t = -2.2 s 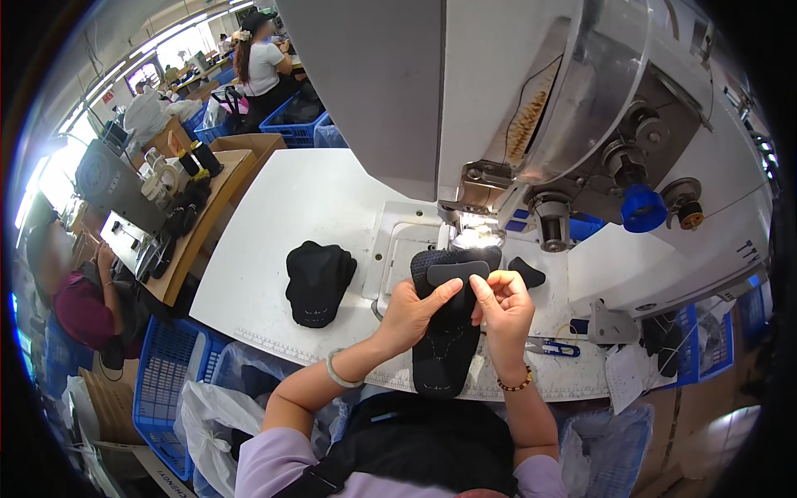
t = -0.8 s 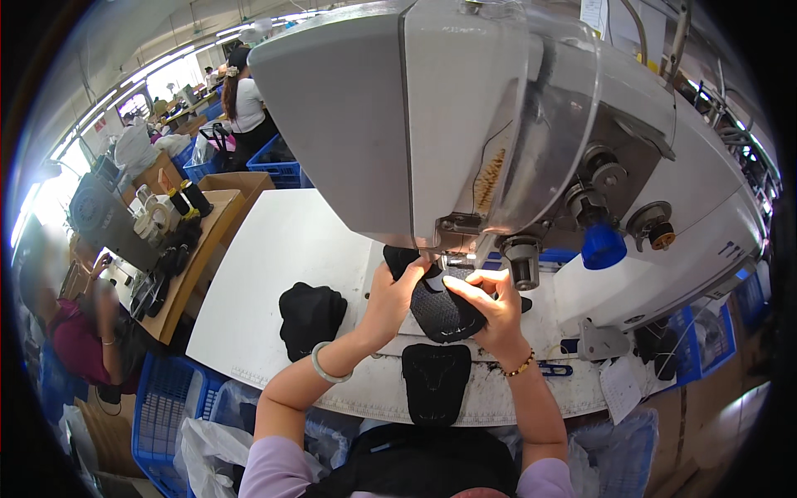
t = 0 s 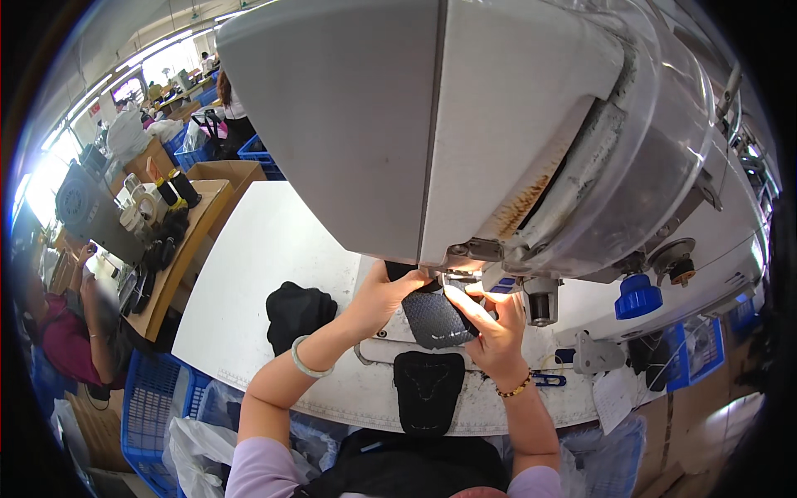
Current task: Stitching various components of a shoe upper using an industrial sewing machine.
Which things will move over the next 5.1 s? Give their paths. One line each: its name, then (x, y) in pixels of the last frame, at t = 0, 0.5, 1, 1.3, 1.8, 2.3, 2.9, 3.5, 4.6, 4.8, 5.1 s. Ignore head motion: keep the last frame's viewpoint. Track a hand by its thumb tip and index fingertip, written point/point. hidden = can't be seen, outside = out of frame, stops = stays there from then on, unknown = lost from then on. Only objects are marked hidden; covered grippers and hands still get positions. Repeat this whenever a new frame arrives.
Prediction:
black mesh shoe tongue: (435, 306) (440, 301) (444, 298) (441, 294) (440, 295) (429, 296) (424, 301) (438, 300) (441, 294) (441, 291) (435, 291)
small black triangular patch: (427, 281) (427, 282) (404, 275) (402, 282) (409, 286) (421, 306) (436, 304) (446, 298) (444, 288) hidden hidden
left hand: (424, 273)/(428, 265) (423, 269)/(427, 269) (422, 275)/(431, 280) (423, 278)/(430, 272) (400, 261)/(412, 261) (420, 283)/(423, 273) (418, 289)/(422, 286) (426, 323)/(439, 308) (411, 302)/(429, 288) (409, 296)/(428, 282) (409, 280)/(422, 273)
right hand: (461, 327)/(449, 295) (482, 322)/(462, 301) (501, 305)/(489, 290) (496, 292)/(493, 278) (489, 277)/(498, 266) (480, 307)/(495, 297) (461, 319)/(458, 310) (467, 319)/(469, 320) (452, 320)/(447, 309) (451, 315)/(449, 300) (455, 308)/(456, 291)

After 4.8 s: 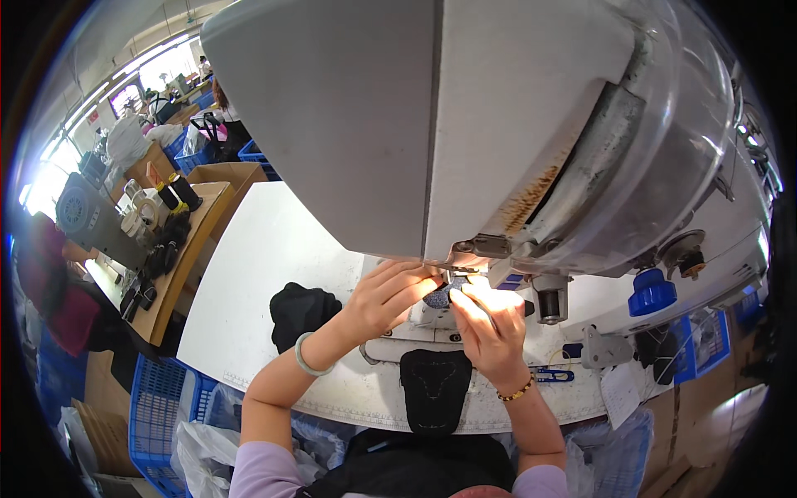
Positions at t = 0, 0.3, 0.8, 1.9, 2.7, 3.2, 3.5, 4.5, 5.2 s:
black mesh shoe tongue: (446, 289) (440, 289) (445, 290) (425, 297) (423, 295) (431, 306) (438, 304) (417, 279) (422, 300)
small black triangular patch: hidden hidden hidden hidden (448, 314) (447, 304) (446, 294) (435, 290) (427, 281)
left hand: (414, 295)/(432, 281) (413, 279)/(426, 272) (410, 289)/(431, 282) (408, 303)/(433, 277) (417, 329)/(439, 298) (418, 314)/(438, 288) (419, 302)/(433, 281) (410, 243)/(415, 231) (422, 276)/(430, 265)
right hand: (457, 313)/(454, 298) (460, 306)/(461, 289) (447, 316)/(444, 305) (462, 302)/(463, 288) (461, 336)/(457, 333) (463, 328)/(461, 323) (470, 318)/(457, 308) (459, 312)/(459, 294) (447, 321)/(441, 313)

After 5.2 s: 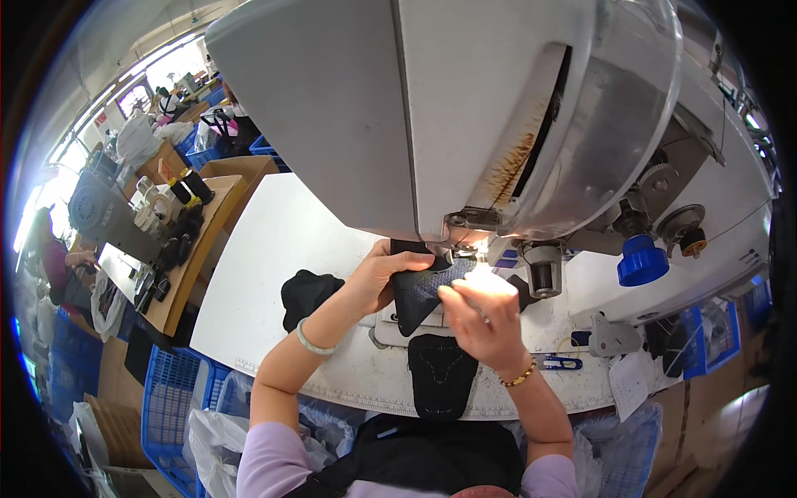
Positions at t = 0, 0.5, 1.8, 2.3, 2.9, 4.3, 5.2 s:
black mesh shoe tongue: (426, 284) (435, 290) (454, 295) (446, 290) (358, 249) (311, 309) (311, 309)
small black triangular patch: (432, 265) (426, 258) (426, 269) (427, 263) (353, 229) (309, 291) (309, 291)
black mesh shoe tongue: (442, 375) (442, 375) (442, 375) (442, 375) (442, 375) (451, 330) (443, 327)
small black triangular patch: (521, 291) (521, 291) (521, 291) (521, 291) (521, 291) (458, 312) (446, 305)
left hand: (426, 260)/(434, 250) (423, 266)/(430, 262) (443, 273)/(442, 263) (423, 263)/(432, 258) (342, 233)/(343, 228) (454, 320)/(461, 312) (439, 302)/(451, 301)
right hand: (451, 305)/(444, 296) (459, 311)/(441, 302) (498, 295)/(486, 282) (497, 299)/(482, 287) (531, 276)/(537, 264) (467, 324)/(487, 308) (475, 339)/(466, 339)

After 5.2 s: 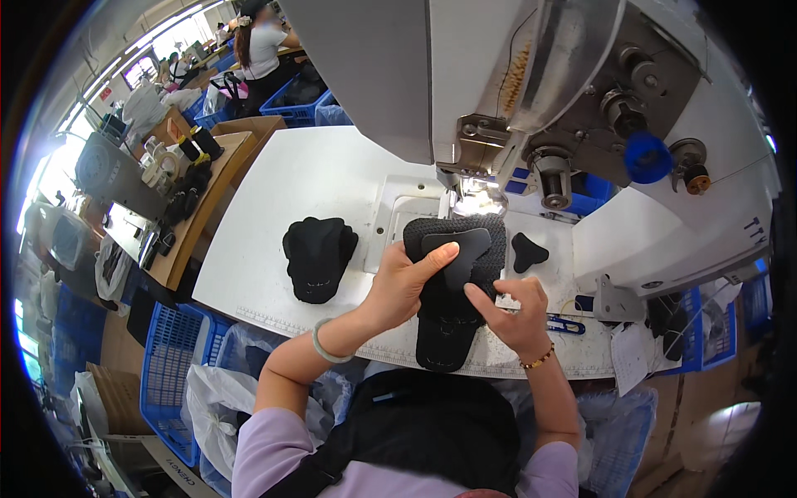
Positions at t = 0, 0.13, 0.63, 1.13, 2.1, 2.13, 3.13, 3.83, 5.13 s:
black mesh shoe tongue: (453, 270) (451, 270) (455, 231) (458, 236) (458, 225) (458, 224) (461, 220) (450, 225) (446, 222)
small black triangular patch: (457, 251) (453, 247) (446, 202) (450, 213) (446, 210) (446, 210) (426, 215) (430, 226) (450, 227)
left hand: (451, 242)/(462, 244) (444, 239)/(456, 242) (441, 187)/(450, 198) (446, 198)/(448, 204) (442, 200)/(452, 195) (443, 200)/(454, 194) (449, 207)/(455, 204) (433, 198)/(442, 196) (397, 227)/(401, 213)
right hand: (483, 289)/(475, 286) (476, 289)/(466, 281) (481, 244)/(473, 219) (470, 255)/(470, 222) (492, 260)/(473, 234) (493, 260)/(473, 233) (510, 239)/(516, 228) (508, 225)/(520, 219) (489, 253)/(478, 240)

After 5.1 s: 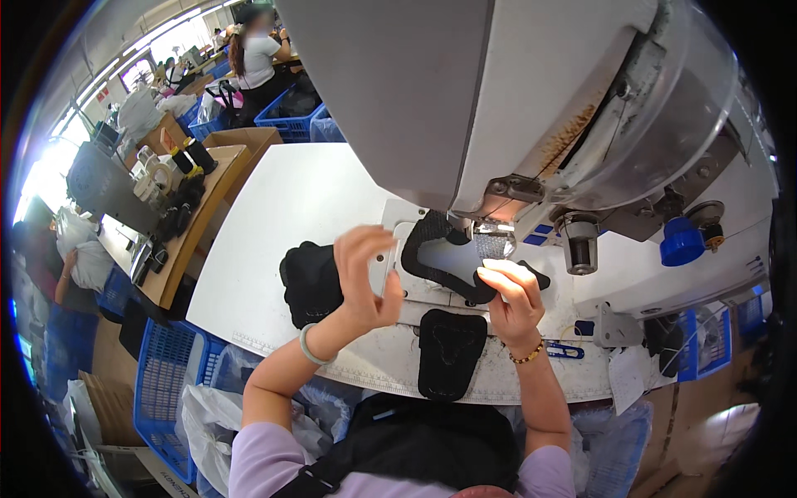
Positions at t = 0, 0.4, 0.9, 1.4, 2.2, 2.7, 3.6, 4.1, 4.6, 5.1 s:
black mesh shoe tongue: (451, 256) (469, 258) (475, 260) (466, 257) (464, 252) (472, 252) (448, 268) (465, 268) (465, 265) (455, 255)
small black triangular patch: (452, 258) (471, 253) (474, 252) (466, 252) hidden hidden hidden (474, 270) (469, 257) (459, 250)
left hand: (400, 261)/(404, 247) (451, 280)/(468, 266) (453, 280)/(473, 264) (442, 261)/(461, 246) (435, 243)/(452, 237) (427, 258)/(455, 247) (422, 269)/(455, 248) (442, 279)/(466, 253) (439, 264)/(458, 242) (435, 250)/(449, 235)
right hand: (493, 285)/(483, 274) (494, 278)/(494, 277) (495, 286)/(496, 284) (480, 282)/(473, 270) (476, 268)/(478, 251) (475, 273)/(477, 260) (475, 271)/(481, 256) (478, 297)/(480, 290) (479, 290)/(474, 279) (476, 278)/(471, 263)

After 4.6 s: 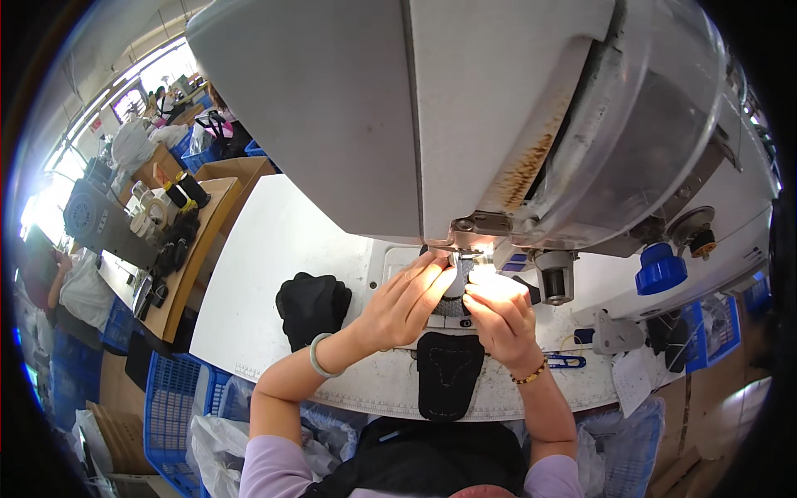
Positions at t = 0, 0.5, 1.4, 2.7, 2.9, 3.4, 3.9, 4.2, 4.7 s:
black mesh shoe tongue: (453, 289) (443, 279) (417, 276) (456, 299) (464, 301) (453, 293) (446, 290) (447, 290) (346, 259)
small black triangular patch: (457, 280) (447, 274) hidden (433, 284) (440, 286) (425, 271) (426, 260) (428, 263) (341, 236)
left hand: (428, 289)/(444, 266) (424, 275)/(435, 260) (421, 249)/(432, 240) (452, 292)/(455, 282) (460, 295)/(457, 285) (447, 275)/(446, 267) (430, 262)/(439, 257) (424, 258)/(437, 255) (332, 244)/(329, 234)
right hand: (470, 311)/(463, 301) (466, 300)/(459, 287) (467, 293)/(466, 278) (487, 305)/(488, 290) (486, 307)/(493, 282) (493, 300)/(485, 286) (494, 301)/(474, 287) (516, 291)/(506, 279) (533, 279)/(537, 265)

